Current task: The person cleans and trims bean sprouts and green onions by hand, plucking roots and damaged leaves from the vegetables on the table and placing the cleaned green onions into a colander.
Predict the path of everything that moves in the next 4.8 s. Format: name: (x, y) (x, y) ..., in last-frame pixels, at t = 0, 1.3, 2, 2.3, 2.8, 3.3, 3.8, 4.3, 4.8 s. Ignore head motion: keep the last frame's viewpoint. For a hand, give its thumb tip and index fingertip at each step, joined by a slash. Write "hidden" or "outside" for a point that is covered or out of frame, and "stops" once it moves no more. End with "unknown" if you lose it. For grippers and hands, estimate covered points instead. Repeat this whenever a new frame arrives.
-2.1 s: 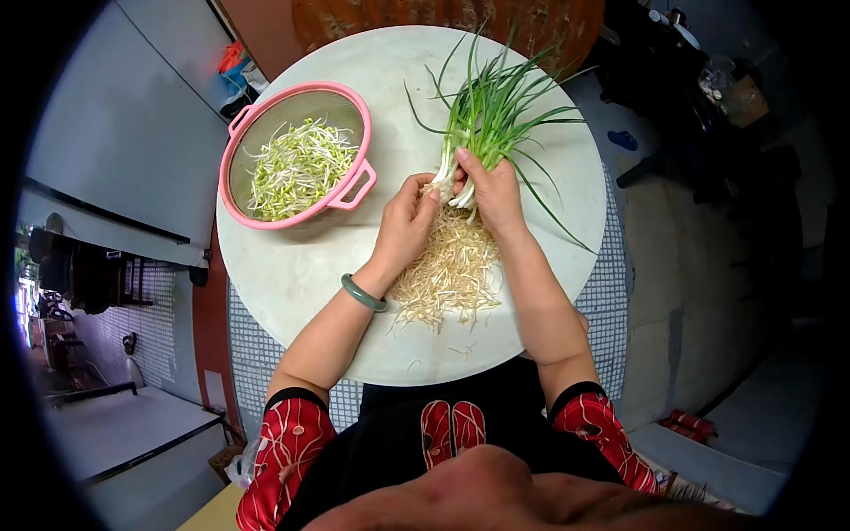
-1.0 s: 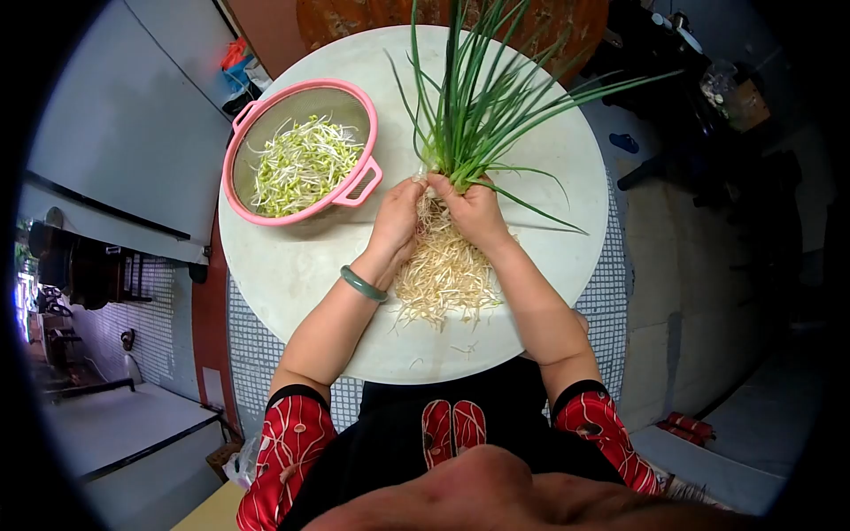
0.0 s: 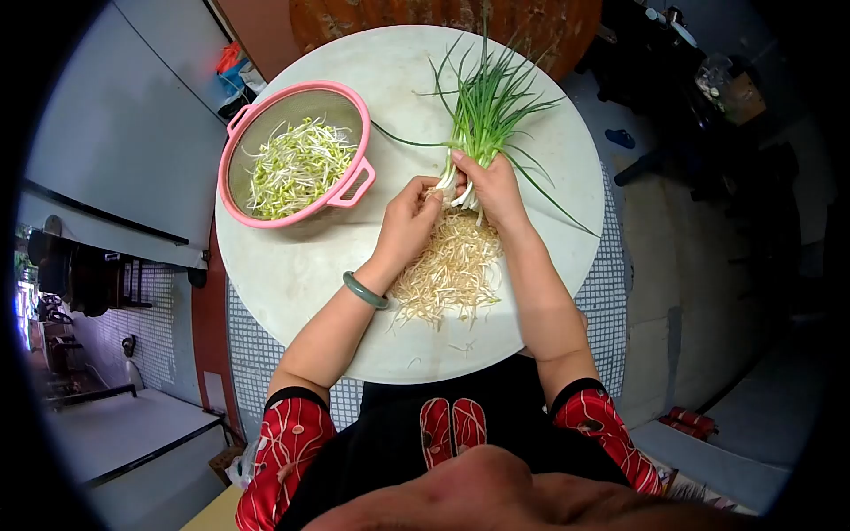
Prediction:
left hand: (440, 199)/(441, 192) (443, 200)/(432, 190) (442, 195)/(449, 196) (441, 195)/(445, 194) (422, 178)/(432, 178) (437, 194)/(441, 190) (444, 195)/(447, 192) (444, 193)/(444, 187) (436, 192)/(432, 200)
right hand: (455, 153)/(457, 161) (464, 149)/(462, 154) (460, 148)/(461, 154) (457, 151)/(457, 158) (437, 169)/(432, 172) (454, 154)/(459, 160) (457, 153)/(453, 152) (470, 142)/(465, 143) (463, 146)/(461, 151)

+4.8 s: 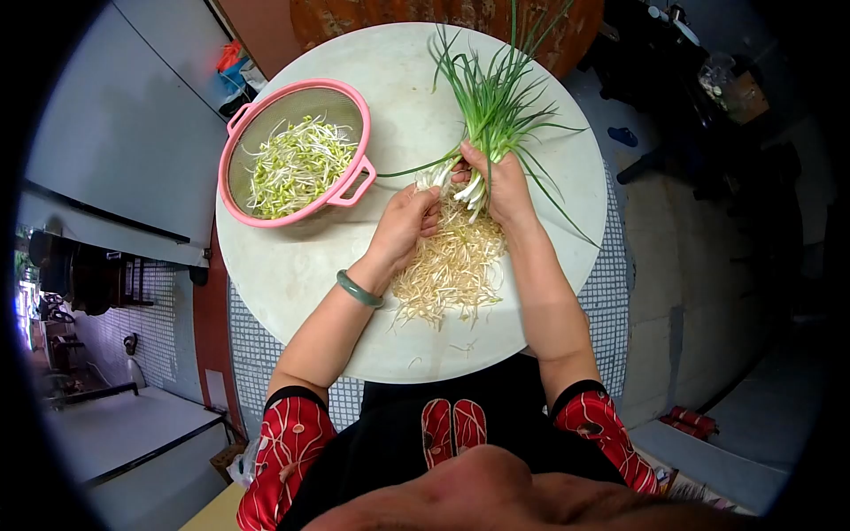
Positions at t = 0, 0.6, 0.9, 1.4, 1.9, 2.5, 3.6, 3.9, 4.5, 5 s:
bunch of green onions: (493, 133) (478, 142) (450, 161) (516, 133) (492, 134) (492, 132) (489, 139) (490, 142) (464, 149) (476, 169)
left hand: (437, 190)/(433, 198) (428, 185)/(426, 198) (422, 183)/(429, 194) (438, 198)/(445, 193) (441, 200)/(450, 186) (447, 199)/(458, 193) (431, 183)/(435, 182) (430, 199)/(434, 203) (427, 177)/(436, 169) (455, 158)/(480, 178)
right hand: (465, 143)/(462, 149) (443, 166)/(444, 163) (433, 183)/(430, 176) (497, 130)/(491, 137) (463, 145)/(465, 153) (472, 145)/(463, 146) (448, 160)/(446, 156) (448, 157)/(445, 167) (445, 182)/(436, 168) (486, 237)/(473, 222)

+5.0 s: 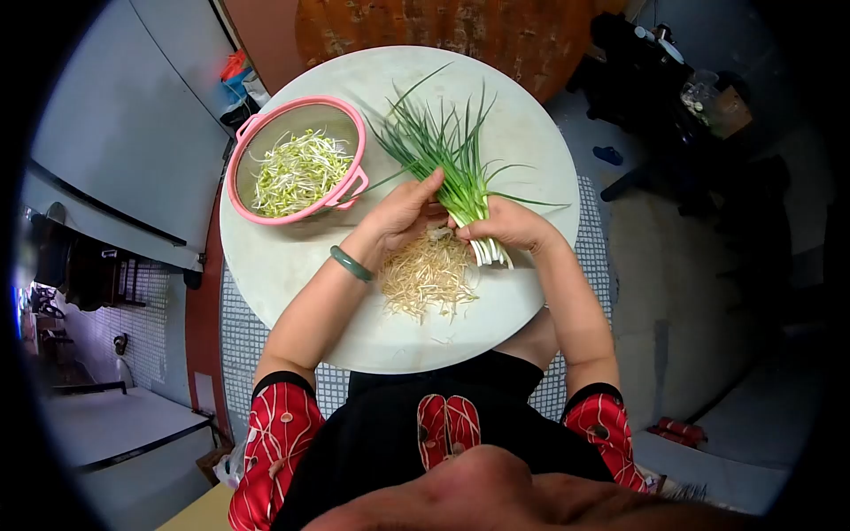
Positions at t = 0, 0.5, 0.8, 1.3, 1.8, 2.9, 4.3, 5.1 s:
bunch of green onions: (454, 178) (464, 196) (450, 187) (458, 187) (472, 192) (457, 191) (419, 175) (432, 195)
left hand: (436, 168)/(458, 186) (469, 187)/(483, 190) (464, 190)/(476, 181) (477, 199)/(486, 195) (493, 207)/(491, 203) (459, 199)/(478, 190) (438, 185)/(443, 174) (447, 206)/(452, 195)
right hand: (462, 235)/(451, 223) (455, 263)/(443, 258) (482, 225)/(458, 233) (486, 143)/(471, 167) (455, 180)/(460, 170) (472, 158)/(473, 145) (437, 171)/(446, 178) (485, 233)/(497, 230)

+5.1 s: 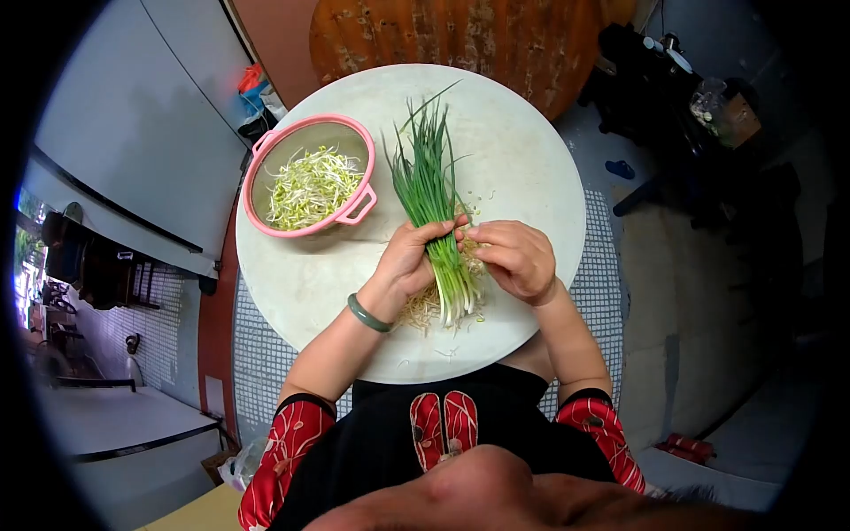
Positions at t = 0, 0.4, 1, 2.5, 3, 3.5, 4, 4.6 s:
bunch of green onions: (434, 212) (438, 207) (396, 185) (428, 184) (483, 185) (464, 226) (455, 243) (455, 248)
left hand: (449, 223)/(454, 212) (456, 227)/(458, 211) (416, 226)/(422, 199) (453, 220)/(455, 205) (458, 260)/(470, 217) (449, 291)/(453, 265) (443, 254)/(453, 272) (437, 246)/(448, 269)
right hand: (481, 250)/(490, 247) (480, 274)/(478, 265) (421, 124)/(429, 125) (466, 276)/(471, 272) (510, 230)/(508, 216) (487, 241)/(490, 230) (486, 251)/(500, 246) (479, 243)/(486, 231)

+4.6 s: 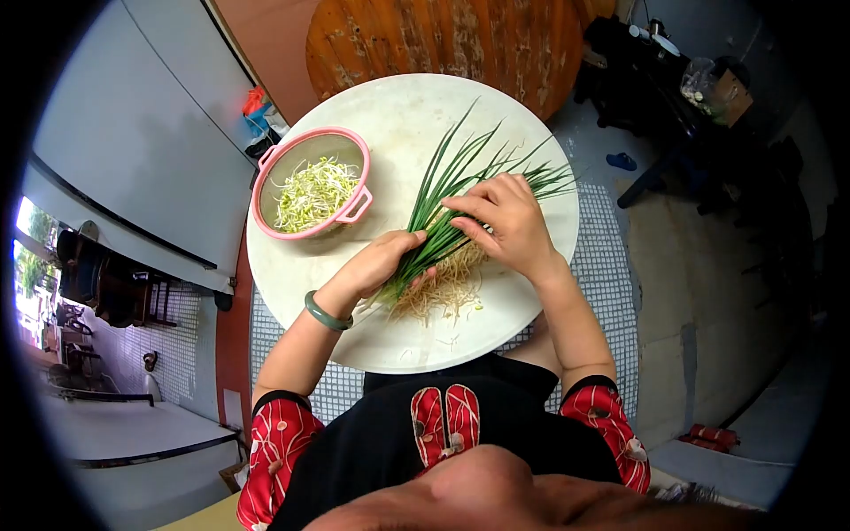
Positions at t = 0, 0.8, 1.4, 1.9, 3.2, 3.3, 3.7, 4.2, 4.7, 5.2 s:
bunch of green onions: (438, 231) (443, 230) (444, 229) (409, 213) (429, 230) (428, 230) (431, 234) (426, 240) (413, 247) (405, 245)
left hand: (423, 232)/(437, 254) (437, 277)/(449, 253) (433, 274)/(440, 258) (394, 267)/(400, 248) (390, 283)/(404, 258) (390, 284)/(403, 259) (388, 287)/(403, 265) (384, 292)/(395, 274) (364, 300)/(381, 277) (358, 296)/(362, 289)
right hand: (457, 222)/(463, 210) (458, 237)/(466, 226) (468, 216)/(469, 211) (478, 231)/(480, 222) (474, 187)/(476, 179) (472, 194)/(474, 189) (479, 182)/(484, 177) (485, 181)/(486, 175) (495, 191)/(488, 190) (486, 211)/(482, 207)

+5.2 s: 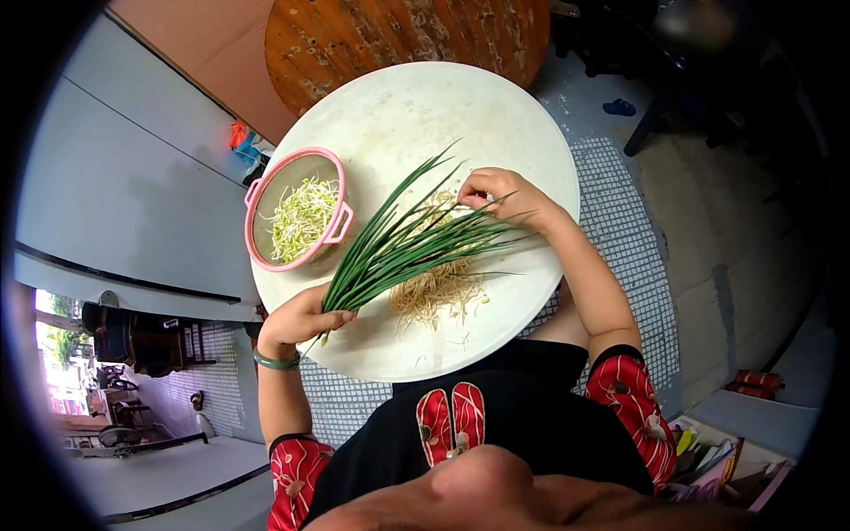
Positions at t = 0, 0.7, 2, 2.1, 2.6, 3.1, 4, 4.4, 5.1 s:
bunch of green onions: (388, 258) (397, 263) (392, 248) (394, 247) (400, 240) (359, 233) (372, 237) (362, 235) (358, 237)
left hand: (351, 319)/(354, 310) (354, 324)/(366, 301) (359, 304)/(366, 292) (363, 301)/(366, 294) (371, 303)/(378, 293) (346, 294)/(363, 271) (361, 286)/(380, 264) (361, 282)/(380, 255) (370, 268)/(378, 242)
right hand: (466, 203)/(463, 198) (459, 219)/(455, 214) (460, 190)/(452, 199) (468, 188)/(457, 198) (469, 180)/(460, 192) (476, 183)/(474, 181) (405, 255)/(401, 246) (459, 198)/(459, 201) (457, 235)/(455, 237)

